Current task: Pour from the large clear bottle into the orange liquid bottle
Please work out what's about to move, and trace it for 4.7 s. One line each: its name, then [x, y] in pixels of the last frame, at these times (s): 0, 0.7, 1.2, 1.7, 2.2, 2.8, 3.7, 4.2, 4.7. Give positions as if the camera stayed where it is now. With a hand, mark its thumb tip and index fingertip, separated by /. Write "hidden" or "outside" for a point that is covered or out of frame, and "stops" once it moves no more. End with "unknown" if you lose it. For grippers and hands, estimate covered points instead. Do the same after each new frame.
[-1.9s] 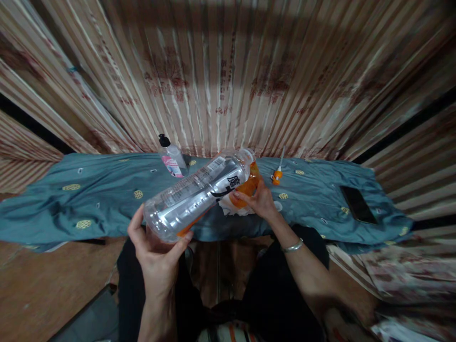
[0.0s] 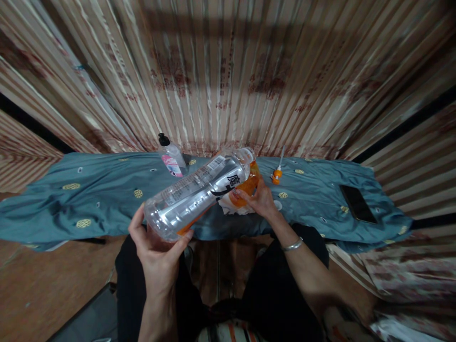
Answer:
left hand: [196, 228]/[149, 205] [195, 227]/[149, 205] [195, 227]/[150, 205] [196, 228]/[150, 204] [195, 226]/[150, 203] [194, 222]/[150, 197] [192, 224]/[151, 199] [194, 224]/[152, 193] [195, 221]/[154, 192]

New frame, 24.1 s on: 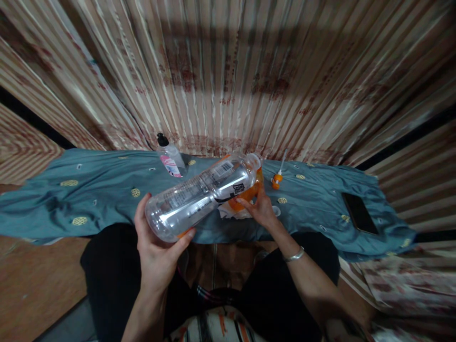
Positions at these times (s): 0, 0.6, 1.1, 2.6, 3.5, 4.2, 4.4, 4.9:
large clear plastic bottle: [202, 196] [203, 197] [202, 198] [198, 193] [197, 192] [198, 189] stops
left hand: [195, 226]/[149, 194] [195, 225]/[149, 195] [194, 225]/[149, 195] [188, 223]/[148, 190] [188, 221]/[148, 189] [187, 219]/[148, 183] [187, 219]/[150, 182] [184, 215]/[163, 186]

